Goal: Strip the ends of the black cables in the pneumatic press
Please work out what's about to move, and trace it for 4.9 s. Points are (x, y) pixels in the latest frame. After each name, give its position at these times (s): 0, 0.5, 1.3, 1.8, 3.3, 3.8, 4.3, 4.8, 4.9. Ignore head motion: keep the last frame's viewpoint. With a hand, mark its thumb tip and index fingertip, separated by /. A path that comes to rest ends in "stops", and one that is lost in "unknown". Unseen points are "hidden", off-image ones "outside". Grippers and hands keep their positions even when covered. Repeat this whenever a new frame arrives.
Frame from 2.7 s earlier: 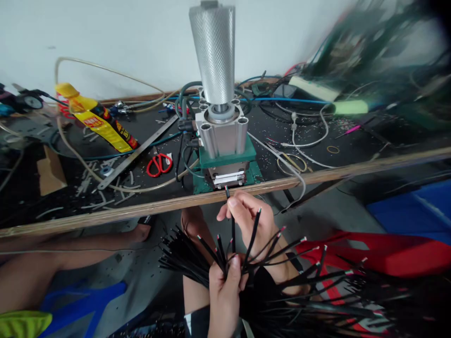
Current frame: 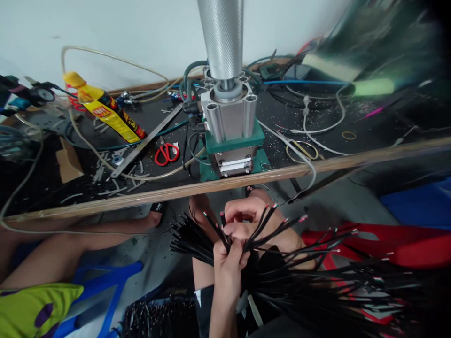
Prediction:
left hand: (240, 233)/(244, 250) (239, 231)/(244, 251) (243, 224)/(250, 248) (245, 218)/(249, 245) (248, 229)/(254, 249) (232, 229)/(246, 241) (238, 226)/(250, 246) (250, 222)/(248, 247) (248, 220)/(246, 242)
right hand: (218, 229)/(224, 230) (220, 222)/(226, 232) (226, 170)/(230, 195) (223, 167)/(231, 189) (228, 185)/(227, 208) (228, 200)/(233, 222) (213, 225)/(225, 230) (227, 178)/(231, 197) (227, 173)/(232, 192)

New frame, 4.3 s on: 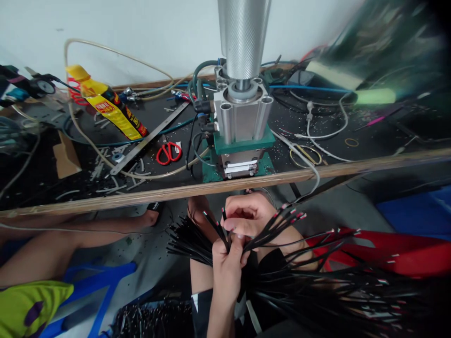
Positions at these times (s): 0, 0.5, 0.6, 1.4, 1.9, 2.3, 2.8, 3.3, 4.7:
left hand: (241, 230)/(252, 250) (253, 225)/(250, 251) (251, 223)/(248, 246) (250, 219)/(249, 243) (249, 219)/(249, 243) (231, 221)/(246, 238) (244, 221)/(247, 245) (240, 221)/(242, 252) (245, 213)/(248, 239)
right hand: (217, 228)/(228, 232) (232, 180)/(234, 199) (232, 174)/(236, 194) (229, 168)/(236, 188) (226, 171)/(235, 193) (234, 189)/(239, 215) (218, 225)/(224, 224) (216, 215)/(227, 225) (225, 169)/(235, 189)

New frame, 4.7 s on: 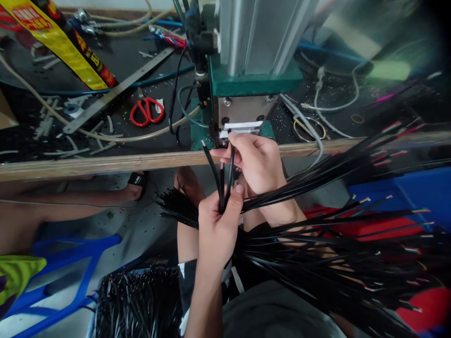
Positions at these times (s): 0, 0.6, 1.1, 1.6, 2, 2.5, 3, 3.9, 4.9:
left hand: (240, 186)/(241, 213) (240, 184)/(239, 212) (236, 191)/(243, 211) (228, 192)/(227, 210) (238, 194)/(233, 222) (244, 192)/(245, 205) (246, 188)/(247, 202) (243, 188)/(245, 203) (245, 201)/(241, 214)

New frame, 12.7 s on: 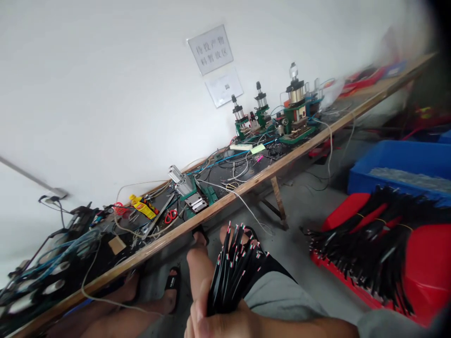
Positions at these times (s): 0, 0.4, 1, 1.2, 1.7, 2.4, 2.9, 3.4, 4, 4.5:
bundle of black cables: (227, 280) outside outside outside outside outside outside outside outside outside
right hand: (201, 335)/(199, 317) (190, 265)/(191, 268) outside (111, 334)/(132, 336) outside outside outside outside outside outside

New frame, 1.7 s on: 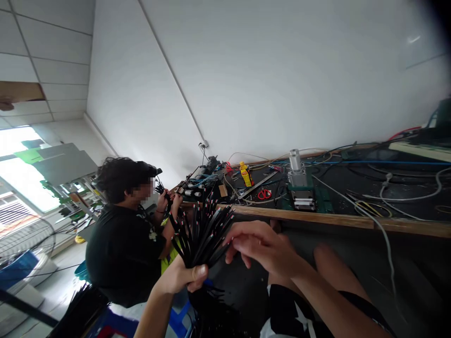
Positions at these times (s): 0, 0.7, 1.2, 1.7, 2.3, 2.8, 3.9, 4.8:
bundle of black cables: (197, 255) (184, 257) (182, 264) (179, 270) (181, 270) (187, 268) (214, 269) (219, 270)
left hand: (205, 268)/(199, 284) (193, 271)/(185, 284) (187, 281)/(177, 295) (184, 286)/(177, 301) (187, 284)/(178, 305) (194, 286)/(186, 302) (230, 279)/(219, 286) (231, 283)/(215, 292)
right hand: (228, 242)/(222, 250) (198, 255)/(198, 255) (203, 266)/(198, 265) (211, 277)/(198, 276) (214, 268)/(209, 272) (212, 263)/(208, 272) (238, 251)/(235, 256) (254, 240)/(254, 241)

